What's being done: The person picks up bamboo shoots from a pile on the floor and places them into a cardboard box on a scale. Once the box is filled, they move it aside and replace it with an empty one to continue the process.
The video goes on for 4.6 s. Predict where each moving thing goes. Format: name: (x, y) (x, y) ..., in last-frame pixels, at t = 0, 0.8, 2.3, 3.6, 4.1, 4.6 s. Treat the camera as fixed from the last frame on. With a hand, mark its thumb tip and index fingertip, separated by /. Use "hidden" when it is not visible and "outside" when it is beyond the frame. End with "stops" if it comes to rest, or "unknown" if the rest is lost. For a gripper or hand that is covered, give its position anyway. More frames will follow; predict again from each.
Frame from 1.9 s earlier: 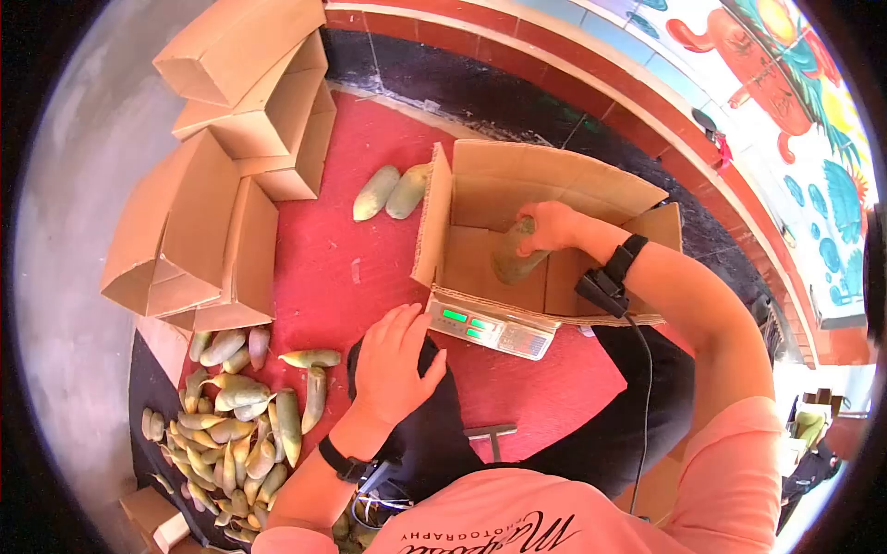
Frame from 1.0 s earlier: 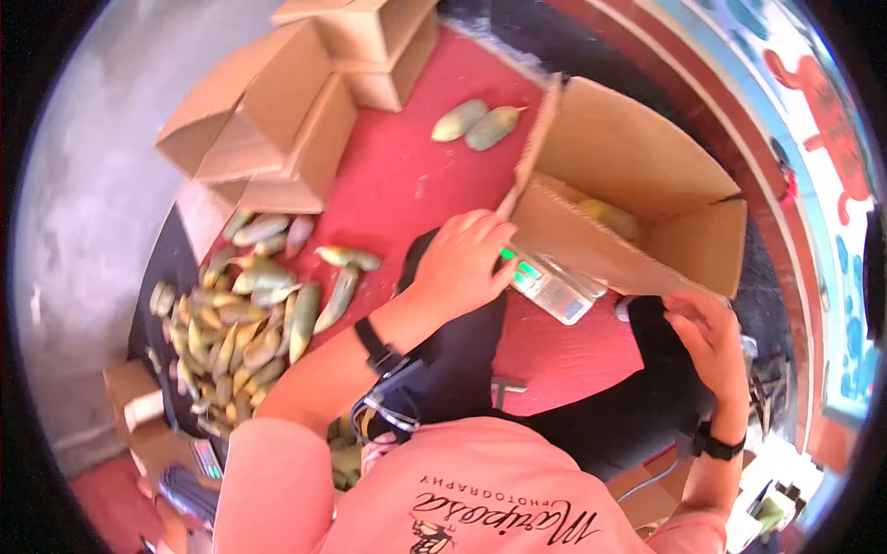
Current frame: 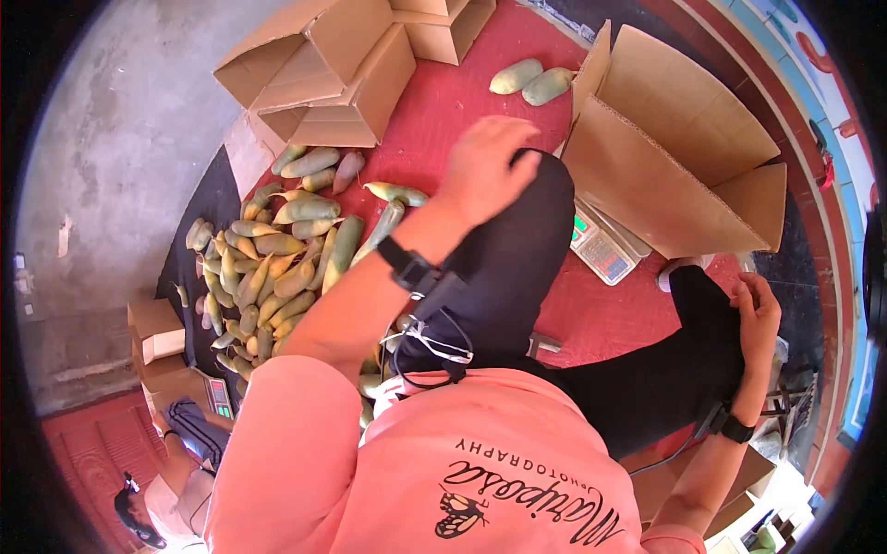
green radish with yellow tip: hidden (425, 289) hidden (729, 185) (685, 190) hidden
left hand: (534, 157)/(532, 133) (407, 287)/(402, 279) (419, 296)/(418, 290) (695, 179)/(684, 144) (658, 100)/(662, 91) (364, 280)/(361, 276)
right hand: (741, 285)/(741, 275) (755, 298)/(753, 293) (750, 291)/(747, 296) (765, 310)/(769, 306) (760, 307)/(764, 302) (755, 298)/(753, 294)

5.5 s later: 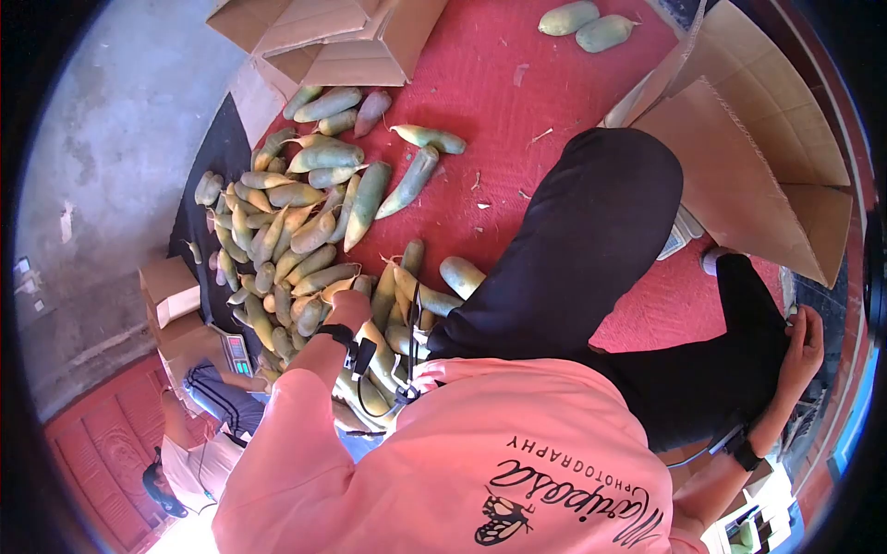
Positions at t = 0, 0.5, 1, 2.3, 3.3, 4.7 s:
thick green-yellow radish: (348, 288) (331, 278) (436, 66) hidden hidden (757, 178)
pale green radish with yellow tip: (462, 276) (462, 276) (462, 276) (462, 276) (441, 261) (792, 214)
left hand: (372, 316)/(358, 308) (356, 314)/(341, 312) (313, 105)/(352, 104) (417, 225)/(414, 217) (444, 274)/(444, 250) (783, 77)/(763, 59)
right hand: (802, 315)/(801, 307) (801, 319)/(800, 312) (805, 338)/(805, 334) (801, 339)/(801, 331) (799, 326)/(799, 324) (806, 342)/(809, 340)

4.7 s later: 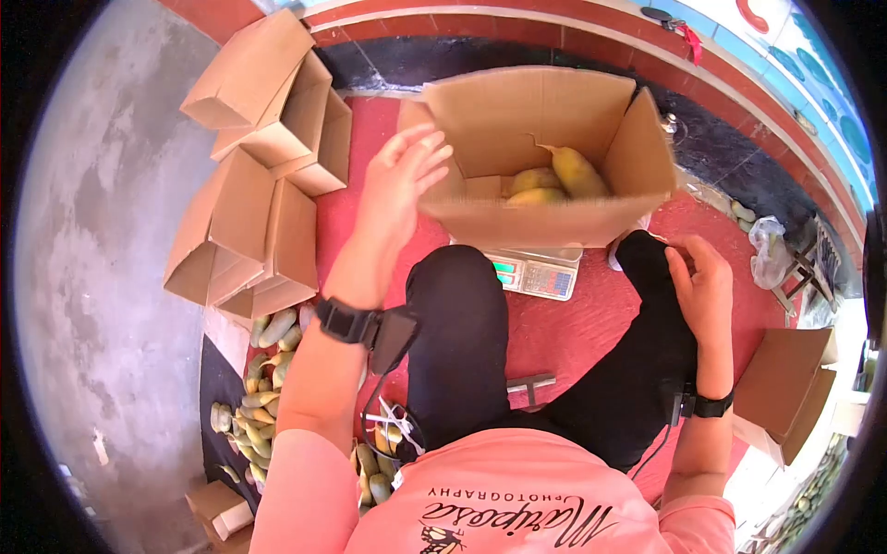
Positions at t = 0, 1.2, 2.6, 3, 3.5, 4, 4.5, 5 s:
curved yellow-green radish: hidden (419, 431) (311, 324) (308, 149) (502, 110) hidden hidden hidden
large green radish with yellow tip: (327, 387) (327, 387) (327, 387) (327, 387) (327, 387) (327, 387) (332, 372) (340, 369)
left hand: (419, 140)/(422, 131) (400, 425)/(386, 417) (276, 345)/(280, 348) (241, 196)/(257, 192) (428, 68)/(437, 83) (299, 304)/(299, 303) (340, 380)/(331, 373) (346, 369)/(327, 356)
right hand: (671, 254)/(675, 249) (664, 243)/(666, 237) (669, 254)/(673, 247) (675, 253)/(678, 250) (664, 243)/(667, 238) (661, 247)/(663, 242) (667, 236)/(672, 236) (671, 242)/(677, 241)

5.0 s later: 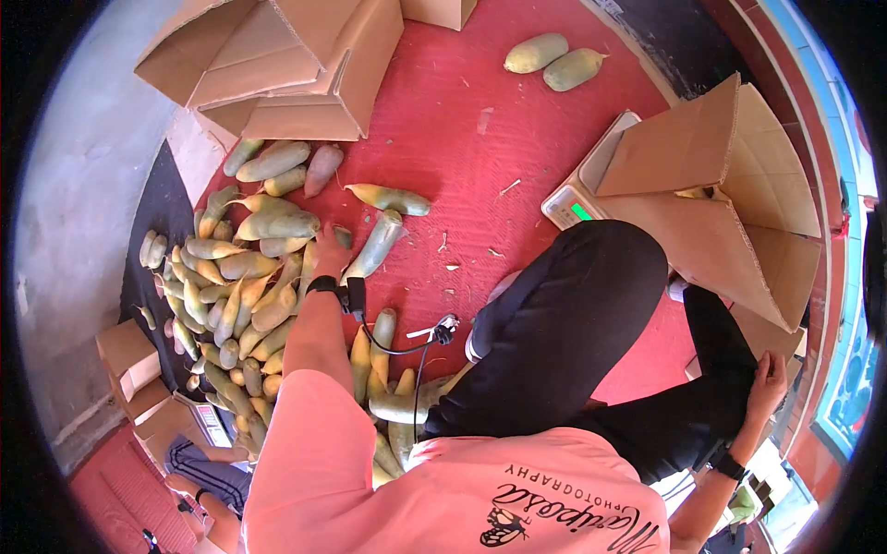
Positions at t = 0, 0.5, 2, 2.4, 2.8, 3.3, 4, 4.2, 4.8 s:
large green radish with yellow tip: (337, 242) (344, 297) (724, 207) stops
left hand: (351, 250)/(329, 222) (375, 297)/(368, 277) (748, 198)/(736, 169) (376, 309)/(370, 307) (545, 497)/(567, 470) unknown
right hand: (768, 356)/(768, 356) (768, 349)/(768, 349) (777, 381)/(779, 380) (770, 370)/(770, 367) (769, 360)/(772, 354) (771, 364)/(773, 362) stops

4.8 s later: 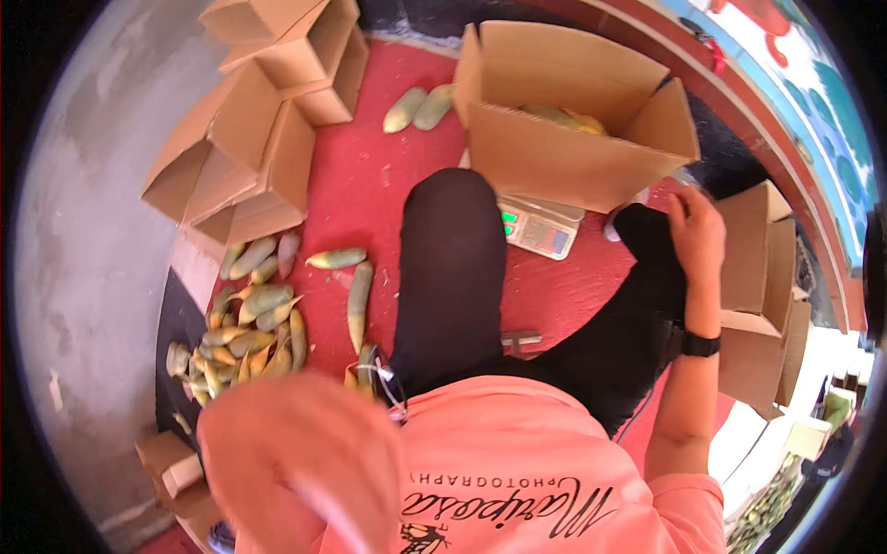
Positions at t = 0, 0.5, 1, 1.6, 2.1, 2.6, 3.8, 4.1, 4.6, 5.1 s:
tapered green-yellow radish: hidden hidden (395, 285) (395, 285) (426, 242) (383, 183) hidden hidden hidden hidden
long pale green radish: hidden hidden (363, 319) (363, 319) (363, 319) (363, 319) (363, 319) (363, 319) (349, 330) (352, 341)
left hand: outside (316, 325)/(318, 326) (321, 315)/(306, 305) (383, 304)/(372, 294) (420, 274)/(406, 260) (372, 239)/(355, 230) (371, 259)/(363, 253) (377, 307)/(370, 302) (388, 309)/(388, 305) (400, 321)/(401, 319)
right hand: (674, 197)/(678, 194) (680, 204)/(683, 199) (668, 197)/(670, 192) (677, 203)/(680, 201) (674, 198)/(675, 196) (673, 194)/(677, 189) (694, 213)/(695, 207) (693, 215)/(693, 211) (679, 207)/(681, 205) (673, 201)/(675, 197)

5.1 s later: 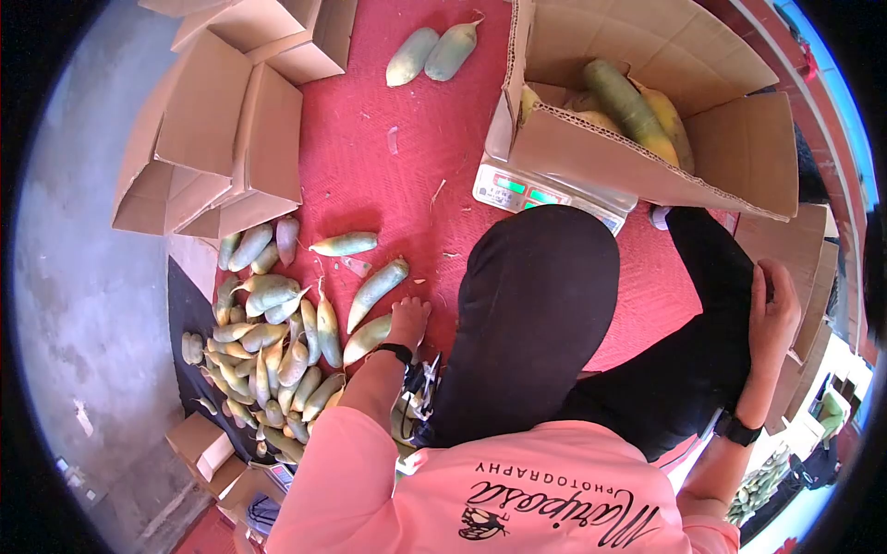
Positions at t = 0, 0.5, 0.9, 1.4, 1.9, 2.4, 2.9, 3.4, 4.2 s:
long pale green radish: (370, 335) (347, 311) (321, 282) outside (636, 123) stops
left hand: (422, 315)/(422, 310) (374, 333)/(375, 327) (275, 327)/(259, 310) (279, 21)/outside (677, 82)/(669, 63) (421, 293)/(421, 285) (389, 296)/(390, 291) (384, 346)/(379, 344) (366, 326)/(372, 324)
right hand: (763, 271)/(766, 266) (769, 277)/(773, 275) (781, 290)/(786, 288) (787, 302)/(794, 296) (792, 301)/(798, 301) (786, 301)/(788, 295) (787, 302)/(790, 297) (787, 293)/(781, 290) (791, 294)/(786, 288)

